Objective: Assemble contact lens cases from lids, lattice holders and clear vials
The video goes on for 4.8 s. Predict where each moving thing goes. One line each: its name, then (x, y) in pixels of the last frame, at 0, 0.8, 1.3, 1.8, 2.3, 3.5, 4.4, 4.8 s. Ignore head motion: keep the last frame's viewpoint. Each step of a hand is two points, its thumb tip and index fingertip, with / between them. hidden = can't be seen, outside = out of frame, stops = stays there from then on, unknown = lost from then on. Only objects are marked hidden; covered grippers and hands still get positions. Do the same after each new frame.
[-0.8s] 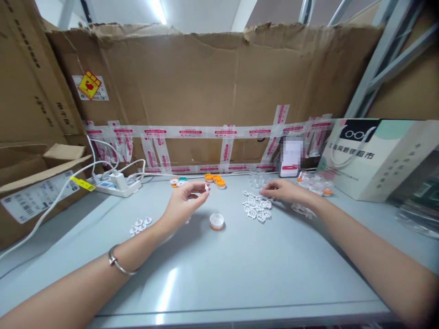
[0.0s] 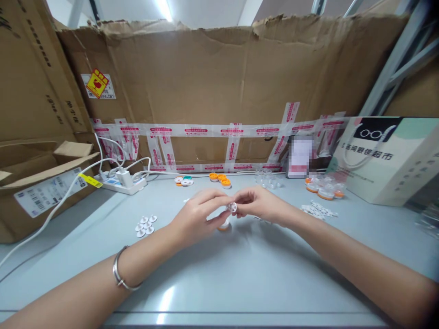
white lens holder stem: (229, 207) (227, 198) (227, 202) (226, 201) (226, 202) (229, 200) (224, 187) (228, 186)
white lattice basket: (234, 208) (228, 197) (228, 201) (227, 200) (227, 201) (231, 199) (224, 185) (228, 185)
left hand: (227, 211)/(238, 202) (217, 205)/(234, 197) (224, 206)/(231, 201) (224, 208)/(226, 206) (222, 210)/(220, 208) (222, 208)/(231, 204) (229, 188)/(231, 203) (228, 192)/(231, 202)
right hand: (230, 209)/(228, 211) (229, 201)/(225, 197) (229, 202)/(226, 199) (229, 201)/(226, 200) (229, 202)/(228, 199) (229, 200)/(228, 201) (228, 185)/(225, 188) (227, 186)/(227, 190)

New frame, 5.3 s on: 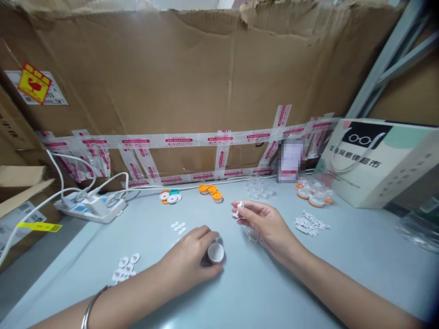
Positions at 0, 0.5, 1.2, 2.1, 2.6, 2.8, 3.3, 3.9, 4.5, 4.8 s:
orange lid with white liner: (216, 253) (219, 236) hidden (217, 236) stops
white lens holder stem: (239, 210) (252, 203) (261, 204) (227, 227) (223, 241) (222, 242) (223, 240) stops
white lattice basket: (240, 208) (253, 201) (261, 202) (226, 224) (224, 240) (223, 240) (224, 238) (223, 238) (224, 233) (223, 234)
white lattice basket: hidden hidden (257, 231) (204, 235) (217, 238) (217, 241) (217, 240) (220, 239) stops
left hand: (219, 263)/(223, 240) (224, 246)/(225, 226) (254, 241)/(259, 241) (212, 235)/(213, 233) (222, 239)/(215, 232) (220, 239)/(216, 237) (217, 243)/(219, 236) (221, 247)/(226, 246) (227, 244)/(225, 240) (226, 247)/(220, 241)
right hand: (237, 208)/(232, 208) (253, 199)/(247, 195) (265, 203)/(256, 196) (232, 221)/(223, 214) (224, 243)/(218, 232) (226, 240)/(217, 230) (229, 235)/(223, 226) (226, 237)/(222, 232) (222, 238)/(222, 228) (221, 239)/(221, 230)

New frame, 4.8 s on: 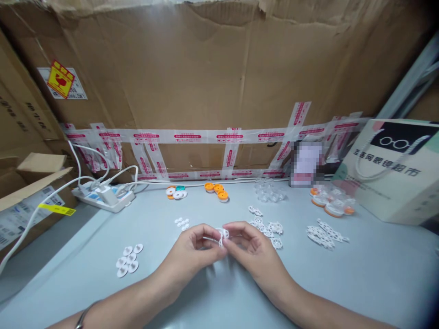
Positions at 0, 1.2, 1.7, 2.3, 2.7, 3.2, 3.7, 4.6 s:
white lens holder stem: (224, 238) (227, 249) (221, 245) (221, 247) (225, 236) (223, 235) (220, 236) (223, 239)
white lattice basket: (225, 235) (228, 250) (222, 245) hidden hidden hidden hidden hidden
white lattice basket: (222, 238) (225, 247) (219, 245) (220, 247) (225, 234) (223, 233) (220, 234) (223, 237)
left hand: (227, 248)/(221, 242) (211, 256)/(230, 254) (210, 249)/(229, 234) (214, 253)/(233, 236) (221, 241)/(218, 236) (226, 241)/(225, 238) (225, 240)/(227, 232) (223, 243)/(224, 237)
right hand: (222, 239)/(224, 230) (228, 247)/(219, 249) (227, 247)/(218, 246) (225, 247)/(220, 248) (231, 234)/(230, 235) (228, 238)/(232, 242) (221, 246)/(234, 249) (219, 252)/(233, 247)

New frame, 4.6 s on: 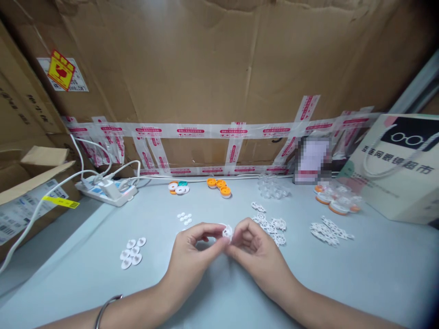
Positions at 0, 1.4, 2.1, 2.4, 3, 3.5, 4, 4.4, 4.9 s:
white lens holder stem: (227, 234) (225, 240) (226, 235) (226, 232) (219, 224) stops
white lattice basket: (227, 232) (225, 240) (226, 234) (225, 230) (219, 222) stops
left hand: (227, 238)/(228, 232) (226, 244)/(221, 236) (224, 232)/(226, 228) (226, 231)/(227, 229) (217, 223)/(221, 220) (219, 225)/(225, 225) (222, 228)/(223, 230) (221, 237)/(221, 216) (223, 239)/(222, 225)
right hand: (223, 247)/(237, 242) (228, 254)/(215, 234) (224, 239)/(212, 235) (224, 234)/(214, 230) (223, 246)/(221, 223) (220, 238)/(217, 229) (220, 239)/(217, 230) (220, 239)/(216, 227) (254, 212)/(249, 191)

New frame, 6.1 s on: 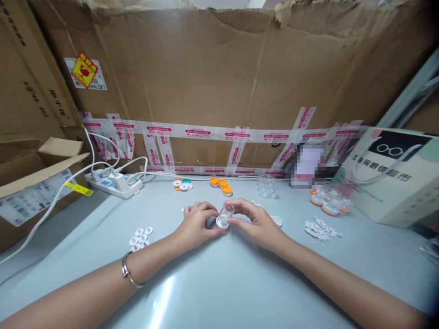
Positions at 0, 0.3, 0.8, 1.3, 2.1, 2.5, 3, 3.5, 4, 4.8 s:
orange lid with white liner: (223, 223) (223, 223) (223, 223) (222, 223) (222, 223) (221, 223) (221, 217) (229, 202) (246, 185) (241, 191)
white lens holder stem: (223, 218) (223, 218) (223, 218) (224, 217) (223, 219) (221, 220) (221, 210) (228, 190) (239, 170) (236, 175)
white lattice basket: (223, 218) (223, 217) (223, 218) (224, 217) hidden hidden (221, 210) (228, 189) (239, 168) (236, 174)
clear plastic vial: (227, 211) (225, 214) (225, 216) (226, 215) (225, 217) (223, 218) (221, 209) (230, 189) (244, 167) (241, 172)
left hand: (227, 232)/(223, 219) (227, 232)/(223, 218) (226, 232)/(226, 219) (226, 230)/(226, 222) (227, 230)/(225, 226) (228, 231)/(225, 224) (228, 224)/(225, 219) (233, 206)/(220, 199) (245, 183)/(248, 180) (236, 187)/(238, 187)
right hand: (229, 220)/(224, 206) (228, 222)/(219, 209) (227, 223)/(219, 210) (227, 224)/(221, 214) (226, 223)/(222, 216) (225, 223)/(220, 217) (228, 210)/(223, 198) (236, 202)/(229, 196) (250, 183)/(240, 178) (251, 184)/(233, 184)

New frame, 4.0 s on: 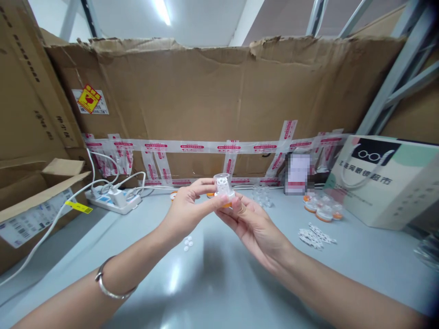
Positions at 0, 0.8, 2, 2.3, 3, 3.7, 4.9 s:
orange lid with white liner: (225, 199) (222, 204) (297, 200) (298, 201) (294, 199) stops
clear plastic vial: (222, 184) (220, 188) (298, 192) (298, 193) (295, 192) stops
white round liner disc: hidden hidden hidden hidden (151, 217) (163, 221) (220, 241)
left hand: (228, 196)/(231, 193) (221, 200)/(224, 200) (207, 231)/(210, 231) (203, 230)/(207, 229) (152, 219)/(155, 223) (169, 226)/(171, 230) (176, 196)/(175, 191)
right hand: (231, 196)/(225, 192) (232, 197)/(219, 198) (293, 195)/(294, 192) (295, 197)/(298, 194) (233, 288)/(231, 290) (237, 278)/(230, 278) (237, 272)/(231, 275)

